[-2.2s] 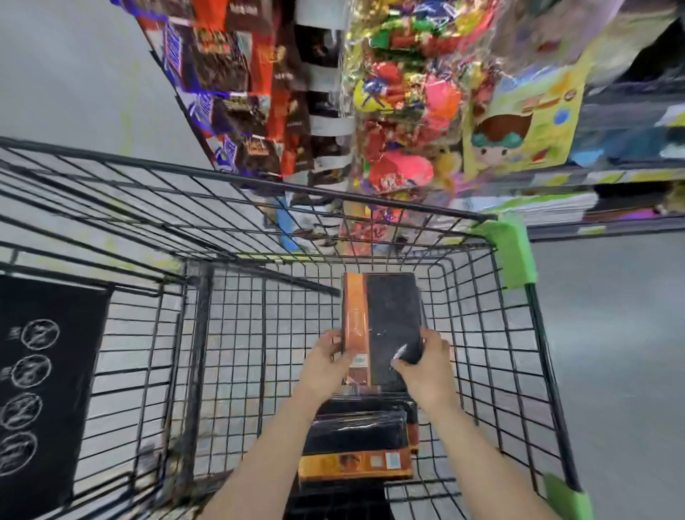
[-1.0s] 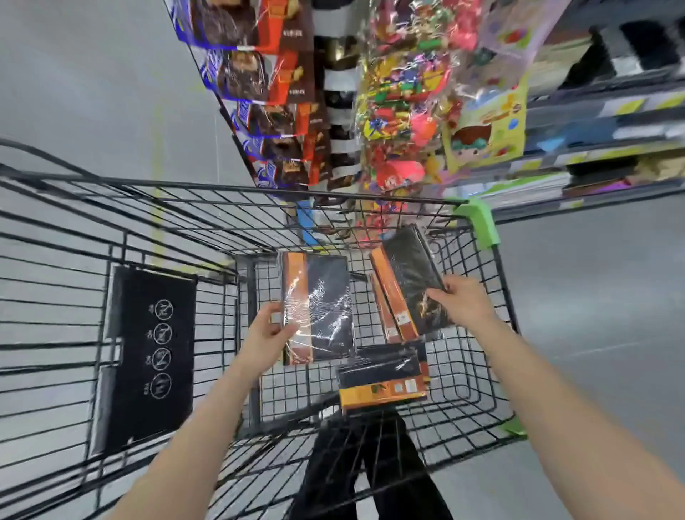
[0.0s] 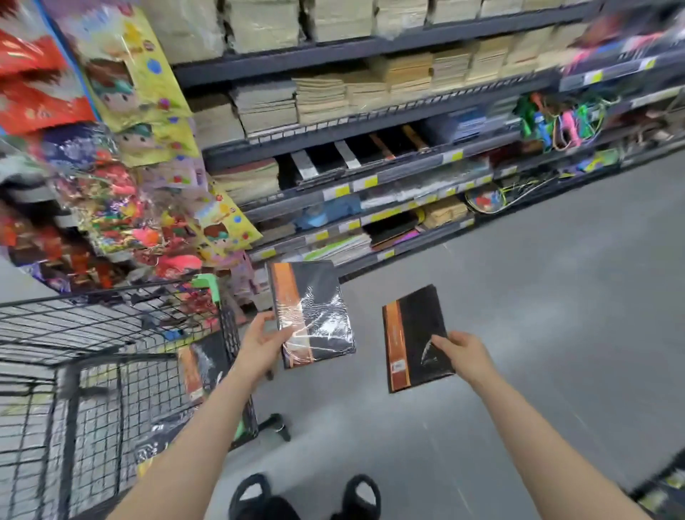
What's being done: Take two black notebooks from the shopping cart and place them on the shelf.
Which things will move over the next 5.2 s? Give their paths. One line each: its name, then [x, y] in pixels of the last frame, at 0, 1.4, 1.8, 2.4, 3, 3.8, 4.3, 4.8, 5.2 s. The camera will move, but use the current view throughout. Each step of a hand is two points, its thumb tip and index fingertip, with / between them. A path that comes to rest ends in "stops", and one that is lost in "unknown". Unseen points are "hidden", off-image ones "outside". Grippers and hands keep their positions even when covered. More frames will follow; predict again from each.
wide black notebook with orange-brown band: [417, 338] [479, 147] [459, 136] [404, 139] [406, 144] [406, 144] hidden hidden hidden
wide black notebook with orange-brown band: [312, 312] [398, 178] [393, 169] [362, 158] [364, 155] [371, 157] [411, 146] [399, 143] [399, 143]
left hand: [298, 324]/[283, 320] [401, 181]/[389, 181] [406, 163]/[381, 175] [360, 163]/[358, 159] [363, 163]/[363, 158] [370, 165]/[367, 161] [383, 154]/[380, 151] [375, 161]/[374, 157] [389, 154]/[379, 153]
right hand: [432, 339]/[433, 353] [488, 154]/[485, 157] [472, 141]/[463, 143] [408, 133]/[411, 137] [410, 148]/[405, 147] [411, 150]/[404, 142] [429, 148]/[426, 135] [417, 139]/[413, 134] [423, 143]/[420, 133]

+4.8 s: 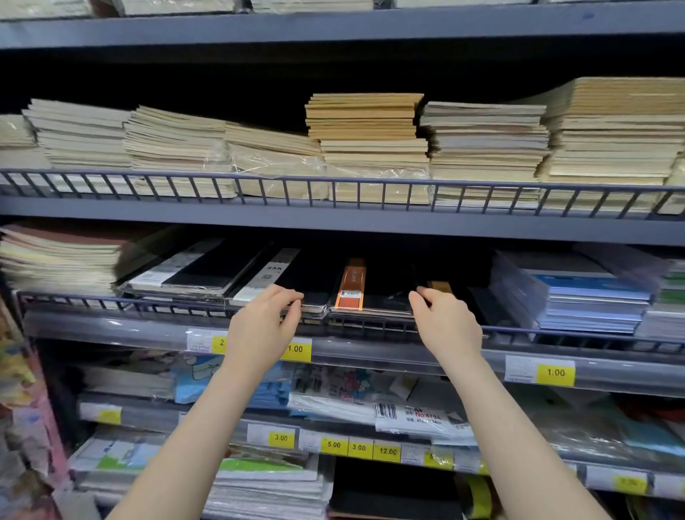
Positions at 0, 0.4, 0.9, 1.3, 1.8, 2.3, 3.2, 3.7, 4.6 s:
left hand: [295, 301]/[301, 295] [312, 289]/[306, 288] [231, 225]/[229, 252] unknown
right hand: [414, 287]/[418, 281] [415, 294]/[421, 274] [374, 225]/[359, 228] [155, 306]/[159, 301] unknown

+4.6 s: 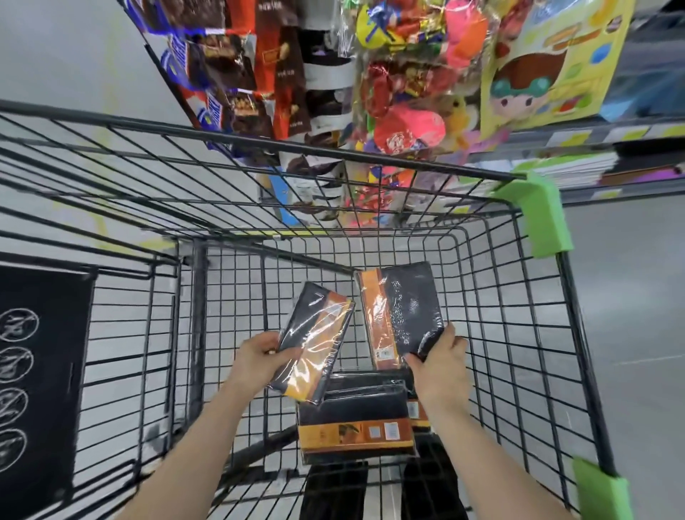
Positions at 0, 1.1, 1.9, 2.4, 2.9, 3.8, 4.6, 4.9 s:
wide black notebook with orange-brown band: [401, 314] outside outside outside outside outside outside outside
narrow black notebook with yellow-orange band: [312, 342] [501, 266] outside outside outside outside outside outside
left hand: [302, 352]/[297, 343] [501, 296]/[428, 280] outside outside outside outside outside outside
right hand: [405, 354]/[448, 324] outside outside outside outside outside outside outside

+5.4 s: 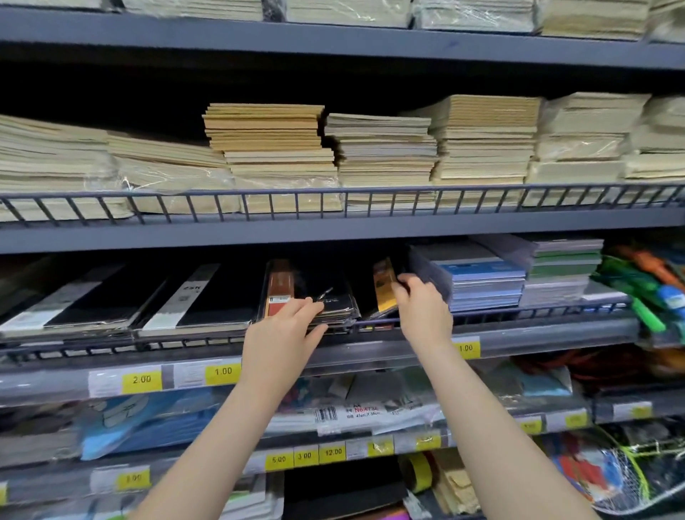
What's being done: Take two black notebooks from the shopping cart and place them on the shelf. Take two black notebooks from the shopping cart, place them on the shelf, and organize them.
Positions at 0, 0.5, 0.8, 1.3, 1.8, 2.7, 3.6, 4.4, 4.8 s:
left hand: [320, 327]/[318, 306] [320, 326]/[318, 306] [323, 321]/[318, 305] [318, 326]/[301, 321] unknown
right hand: [399, 281]/[401, 275] [397, 314]/[394, 315] [396, 324]/[394, 313] [361, 336]/[362, 348] [142, 413]/[145, 400] unknown

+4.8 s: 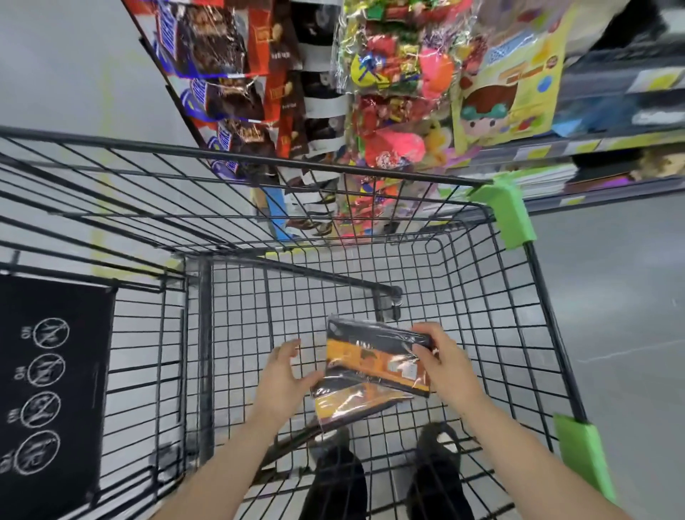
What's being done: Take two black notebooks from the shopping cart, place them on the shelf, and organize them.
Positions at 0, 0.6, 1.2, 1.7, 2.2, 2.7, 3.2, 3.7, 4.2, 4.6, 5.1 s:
narrow black notebook with yellow-orange band: [378, 356] [383, 346] [498, 335] outside outside outside outside outside outside outside outside
narrow black notebook with yellow-orange band: [355, 399] [349, 406] [340, 356] outside outside outside outside outside outside outside outside
left hand: [323, 369]/[303, 339] [323, 402]/[330, 374] [277, 344]/[298, 328] outside outside outside outside outside outside outside outside
right hand: [415, 345]/[408, 331] [416, 348]/[413, 345] [558, 358]/[551, 321] outside outside outside outside outside outside outside outside

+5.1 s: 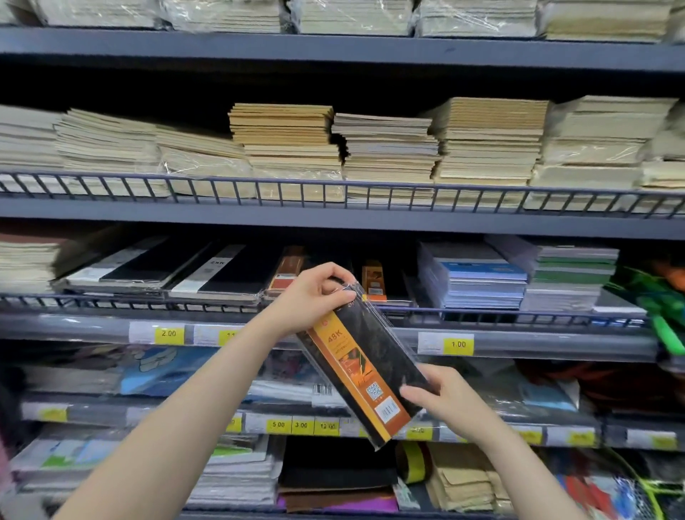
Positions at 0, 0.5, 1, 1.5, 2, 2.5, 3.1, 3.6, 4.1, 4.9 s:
narrow black notebook with yellow-orange band: [364, 365] [402, 300] [381, 275] stops
left hand: [354, 292]/[355, 286] [332, 292]/[332, 280] [332, 299]/[331, 283] [375, 361]/[365, 308] [372, 342]/[356, 295] [372, 339]/[357, 293] [391, 328]/[351, 291] [394, 314]/[358, 292] [394, 333]/[363, 299] [286, 294]/[266, 289]
right hand: [398, 385]/[389, 383] [429, 314]/[421, 320] [407, 297]/[418, 279] [407, 330]/[405, 299] [405, 320]/[402, 291] [400, 320]/[402, 289] [400, 321]/[401, 303] [407, 313]/[406, 300] [413, 317]/[414, 302] [339, 298]/[346, 309]

